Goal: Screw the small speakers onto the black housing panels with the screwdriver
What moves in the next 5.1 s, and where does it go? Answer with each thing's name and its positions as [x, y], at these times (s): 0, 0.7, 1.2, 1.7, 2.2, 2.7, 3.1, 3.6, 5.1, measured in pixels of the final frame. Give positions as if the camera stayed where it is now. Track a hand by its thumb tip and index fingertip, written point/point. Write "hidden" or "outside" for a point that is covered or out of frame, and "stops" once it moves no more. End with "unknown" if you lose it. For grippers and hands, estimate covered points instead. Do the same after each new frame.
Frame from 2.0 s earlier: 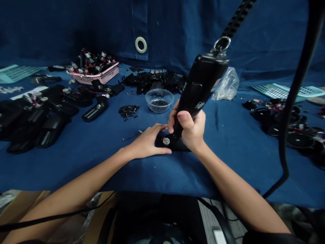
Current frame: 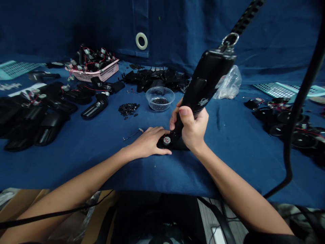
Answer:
black electric screwdriver: [202, 87] [202, 87] [256, 61] [214, 117] [208, 124] stops
flat black housing panel with wired speaker: [176, 142] [176, 143] [178, 142] [181, 134] [182, 134] [183, 130] [158, 108] [125, 82] [172, 155]
left hand: [172, 153]/[172, 134] [172, 154]/[172, 134] [172, 154]/[172, 136] [167, 139]/[169, 117] [172, 133]/[168, 126] [166, 128]/[168, 125] [143, 112]/[147, 106] [129, 97]/[127, 89] [143, 133]/[147, 132]
right hand: [180, 106]/[181, 110] [180, 108]/[178, 110] [228, 81]/[206, 90] [205, 119]/[207, 124] [194, 136]/[192, 138] [197, 131]/[198, 136] [186, 126]/[185, 113] [180, 131]/[177, 126] [176, 152]/[172, 136]

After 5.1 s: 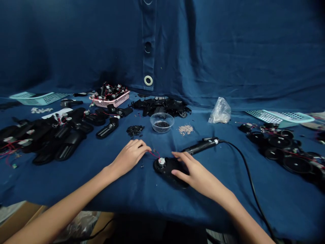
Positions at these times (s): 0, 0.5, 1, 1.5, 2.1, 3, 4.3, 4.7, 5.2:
black electric screwdriver: [200, 146] [200, 146] [200, 146] [200, 146] [200, 146] [200, 146] [197, 146] [209, 139] [203, 141]
flat black housing panel with wired speaker: [172, 172] [156, 178] [155, 172] [150, 166] [147, 163] [159, 174] [160, 176] [178, 172] [177, 173]
curved black housing shell with battery compartment: [108, 128] [108, 128] [108, 128] [108, 128] [112, 124] [147, 143] [148, 144] [148, 144] [151, 141]
left hand: [147, 151]/[151, 151] [155, 147]/[153, 137] [153, 184]/[159, 163] [147, 173]/[152, 157] [118, 132]/[114, 124] [143, 142]/[147, 142] [171, 168]/[175, 158] [171, 164]/[162, 160] [151, 142]/[148, 145]
right hand: [175, 170]/[172, 156] [162, 165]/[166, 148] [161, 168]/[168, 165] [170, 173]/[173, 171] [174, 171]/[175, 145] [173, 179]/[164, 158] [199, 140]/[202, 146] [211, 135]/[207, 137] [205, 140]/[204, 149]

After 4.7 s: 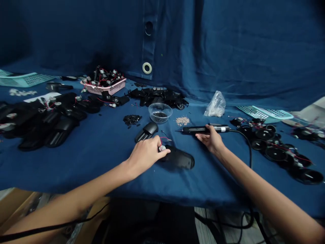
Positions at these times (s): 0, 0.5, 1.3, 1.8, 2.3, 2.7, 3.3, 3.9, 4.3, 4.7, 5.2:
black electric screwdriver: [204, 129] [199, 131] stops
curved black housing shell with battery compartment: [147, 132] [149, 129] [134, 119] [151, 121] [140, 121] [155, 127] [160, 126] [160, 125] [161, 126] [162, 127] [159, 128]
left hand: [169, 151]/[160, 148] [150, 130]/[146, 134] [135, 108]/[138, 112] [145, 110]/[157, 113] [133, 114]/[141, 112] [150, 121]/[153, 117] [157, 127]/[156, 118] [157, 127]/[156, 118] [159, 129]/[157, 120] [160, 130]/[158, 120] [154, 124]/[155, 115]
right hand: [206, 126]/[203, 128] [201, 131]/[200, 139] [161, 133]/[166, 136] [156, 136]/[160, 136] [163, 127]/[166, 125] [162, 125]/[166, 126] [164, 126]/[164, 124] [163, 127]/[164, 127] [164, 128]/[166, 129] [164, 129]/[166, 131] [163, 125]/[160, 125]

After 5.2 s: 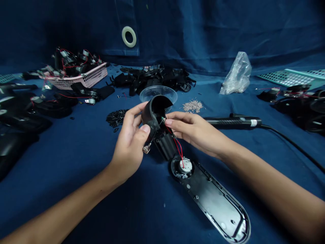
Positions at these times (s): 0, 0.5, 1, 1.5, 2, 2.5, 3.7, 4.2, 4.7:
curved black housing shell with battery compartment: [160, 127] [157, 132] [149, 134] [153, 136] [156, 135] [156, 135] [152, 132] stops
left hand: [149, 123]/[149, 105] [158, 126]/[150, 112] [144, 117]/[142, 110] [153, 126]/[153, 117] [152, 127]/[156, 124] [152, 128]/[155, 125] [149, 133]/[155, 124] stops
right hand: [166, 120]/[162, 121] [162, 125]/[164, 129] [158, 139]/[158, 143] [159, 134]/[160, 139] [159, 134]/[159, 138] [159, 135]/[161, 139] [161, 138]/[157, 133] [161, 139]/[157, 134] [160, 140]/[158, 135]

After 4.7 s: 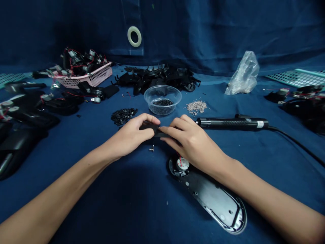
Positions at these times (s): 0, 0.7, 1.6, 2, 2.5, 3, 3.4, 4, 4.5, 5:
curved black housing shell with battery compartment: [157, 131] [157, 132] [158, 131] [158, 133] [160, 134] [159, 139] [159, 141] [158, 138] stops
left hand: [153, 133]/[160, 124] [153, 132]/[159, 124] [153, 131]/[158, 123] [152, 128]/[156, 122] [155, 132]/[158, 127] [155, 134]/[154, 131] [153, 135]/[152, 132] [156, 132]/[162, 130] stops
right hand: [164, 138]/[162, 134] [165, 138]/[160, 132] [164, 137]/[160, 131] [164, 137]/[161, 132] [164, 134]/[167, 136] [162, 137]/[167, 140] [162, 138]/[166, 141] [162, 136]/[166, 139] stops

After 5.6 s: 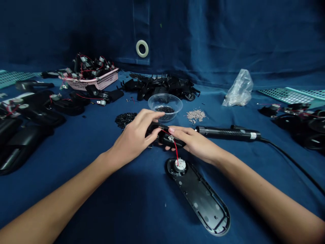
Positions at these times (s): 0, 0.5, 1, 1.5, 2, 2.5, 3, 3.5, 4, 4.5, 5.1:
curved black housing shell with battery compartment: [166, 136] [170, 120] [166, 120] [168, 122] [169, 123] [171, 120] [168, 122] [167, 124] [165, 126] [165, 126] [163, 127]
left hand: [158, 128]/[165, 115] [151, 127]/[144, 124] [155, 123]/[151, 120] [154, 117]/[150, 109] [162, 125]/[160, 117] [167, 133]/[168, 127] [165, 142]/[166, 141] [167, 141]/[166, 139] [161, 131]/[163, 130] [161, 128]/[162, 127] [161, 129]/[161, 131]
right hand: [169, 129]/[160, 133] [181, 117]/[171, 117] [175, 124]/[171, 117] [176, 127]/[172, 114] [178, 126]/[171, 116] [179, 124]/[174, 117] [175, 127]/[171, 121] [174, 128]/[169, 122] [171, 127]/[166, 123] [171, 126]/[169, 124] [170, 129]/[167, 126]

